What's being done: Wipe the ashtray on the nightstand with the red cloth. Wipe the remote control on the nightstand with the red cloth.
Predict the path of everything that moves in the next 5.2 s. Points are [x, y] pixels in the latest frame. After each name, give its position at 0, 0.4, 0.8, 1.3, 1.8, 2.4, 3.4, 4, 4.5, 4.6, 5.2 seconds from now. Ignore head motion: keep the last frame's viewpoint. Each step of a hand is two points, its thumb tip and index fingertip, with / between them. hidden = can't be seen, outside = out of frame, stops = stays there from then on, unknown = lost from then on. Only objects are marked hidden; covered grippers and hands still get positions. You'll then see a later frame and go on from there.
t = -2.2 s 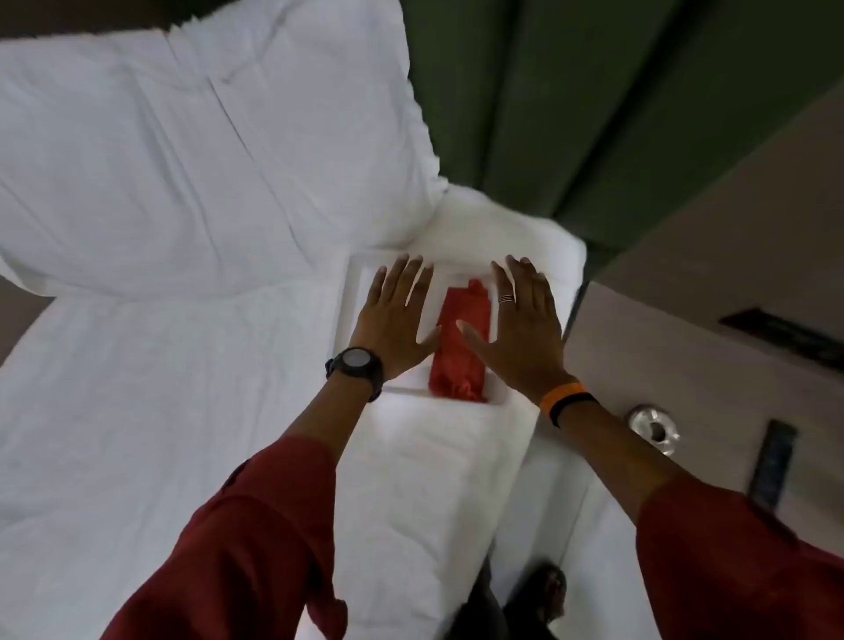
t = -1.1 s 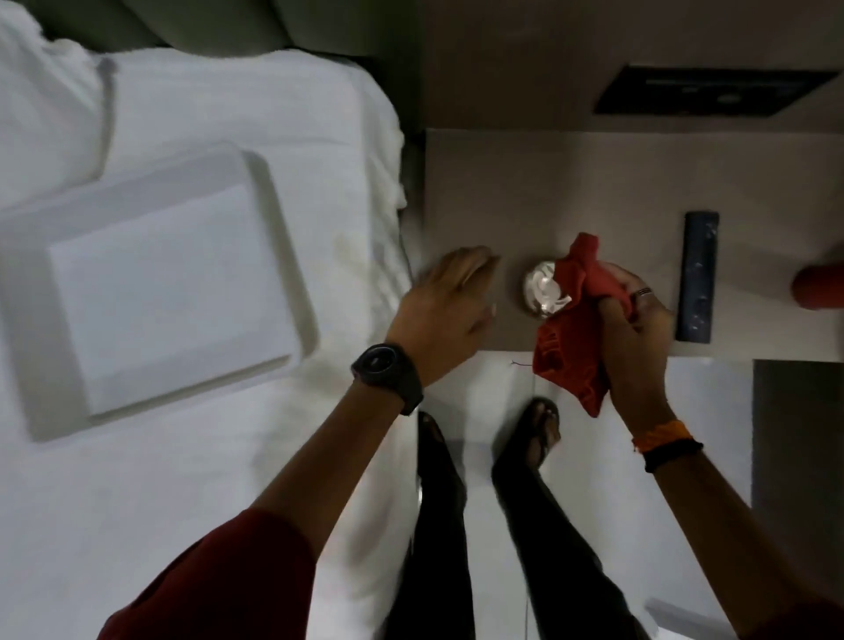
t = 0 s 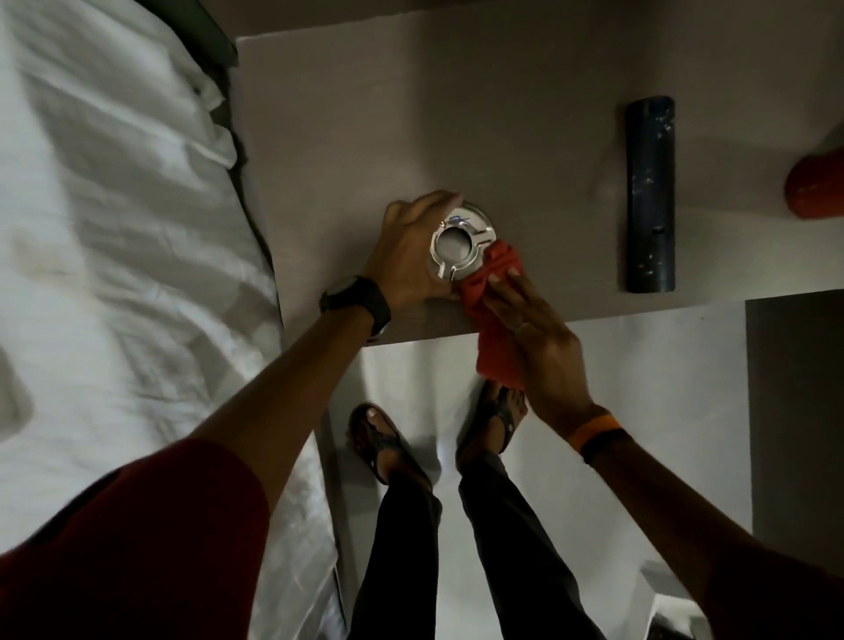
red cloth: [494, 310] [523, 251] [521, 242] [529, 253] [516, 296] [540, 209] [691, 243] [693, 234] [687, 194] [707, 147] [762, 205]
black remote control: [650, 194] [650, 194] [650, 194] [650, 194] [650, 194] [650, 194] [650, 194] [680, 187] [679, 193] [672, 225] [641, 191]
left hand: [458, 292]/[453, 201] [466, 281]/[416, 184] [460, 276]/[434, 179] [462, 273]/[442, 178] [417, 240]/[397, 156] [476, 251]/[441, 166] [584, 218]/[576, 202] [666, 203]/[678, 197] [649, 191]/[676, 202] [650, 186]/[681, 203] [648, 188]/[619, 180]
right hand: [492, 344]/[494, 290] [481, 277]/[477, 233] [474, 266]/[465, 222] [486, 276]/[477, 230] [549, 287]/[536, 269] [488, 231]/[475, 188] [746, 217]/[731, 190] [695, 227]/[687, 214] [697, 170]/[679, 164] [719, 123]/[719, 103] [826, 162]/[797, 161]

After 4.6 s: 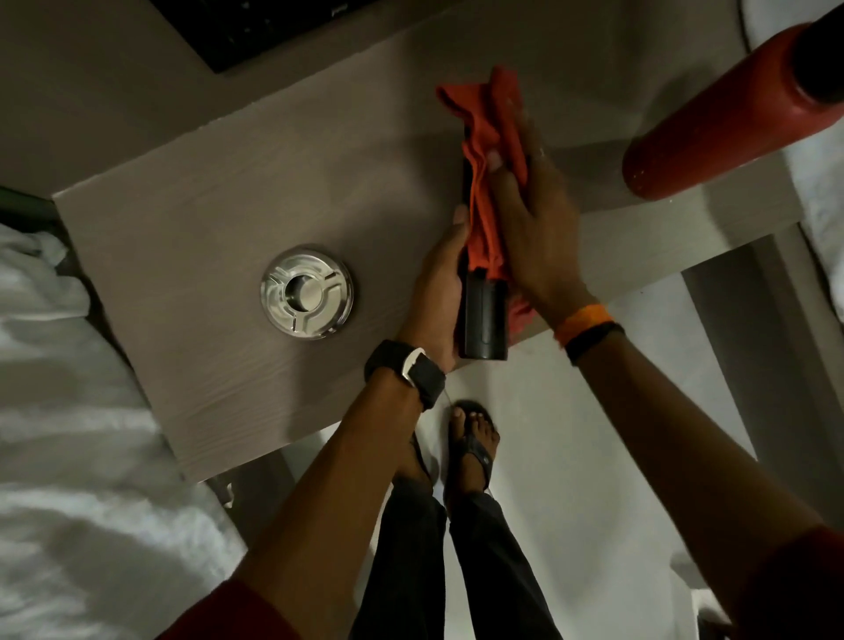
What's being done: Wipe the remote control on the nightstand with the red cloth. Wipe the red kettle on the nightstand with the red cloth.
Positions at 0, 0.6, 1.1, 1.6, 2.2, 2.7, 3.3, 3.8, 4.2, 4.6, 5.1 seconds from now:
red cloth: [491, 185] [570, 222] [635, 306] outside [701, 26] [703, 73] [748, 47] [722, 44] outside [751, 115] [706, 184]
black remote control: [483, 271] [439, 246] [490, 238] outside stops
red bottle with black cap: [738, 116] [738, 116] [738, 116] [658, 131] [518, 105] [516, 144] [566, 88] [573, 81] [587, 46] [641, 63] [622, 67]
left hand: [466, 229]/[509, 231] [466, 231]/[448, 224] [510, 229]/[434, 217] outside [679, 28]/outside [666, 96]/[638, 49] outside outside outside outside outside
right hand: [495, 157]/[502, 131] [608, 167]/[592, 167] [679, 253]/[660, 240] outside [722, 29]/[693, 6] [716, 94]/[695, 66] [765, 74]/[747, 40] [741, 50]/outside [783, 12]/outside [802, 83]/[778, 65] [654, 216]/[624, 162]

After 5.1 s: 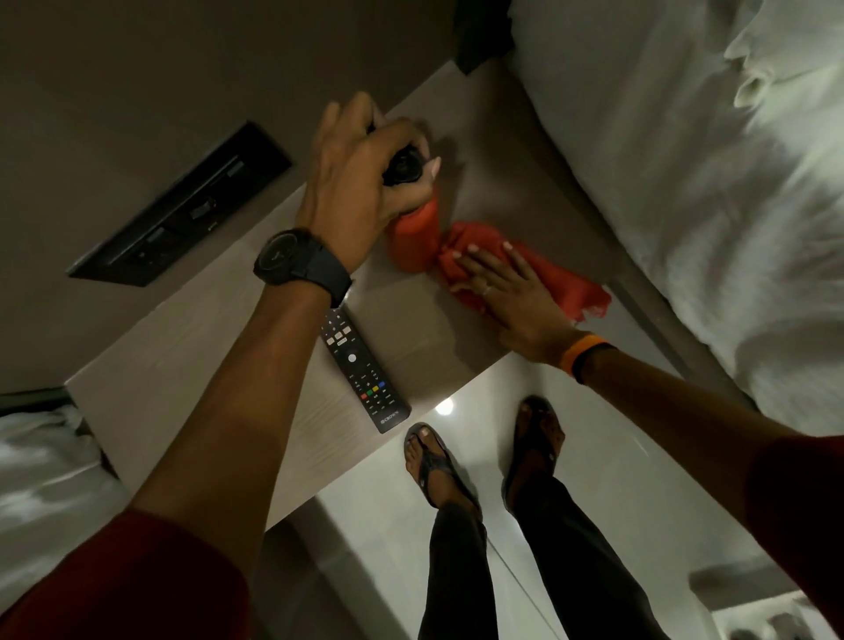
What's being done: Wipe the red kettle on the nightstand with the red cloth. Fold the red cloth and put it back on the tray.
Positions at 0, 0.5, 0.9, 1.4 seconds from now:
red cloth: [514, 271] [524, 320] [487, 364] [228, 513]
red bottle with black cap: [413, 211] [455, 212] stops
left hand: [435, 159]/[419, 150] [484, 180]/[472, 168] [450, 227]/[406, 146] [170, 520]/[133, 487]
right hand: [479, 306]/[451, 265] [509, 344]/[477, 336] [496, 344]/[473, 313] [208, 484]/[185, 466]

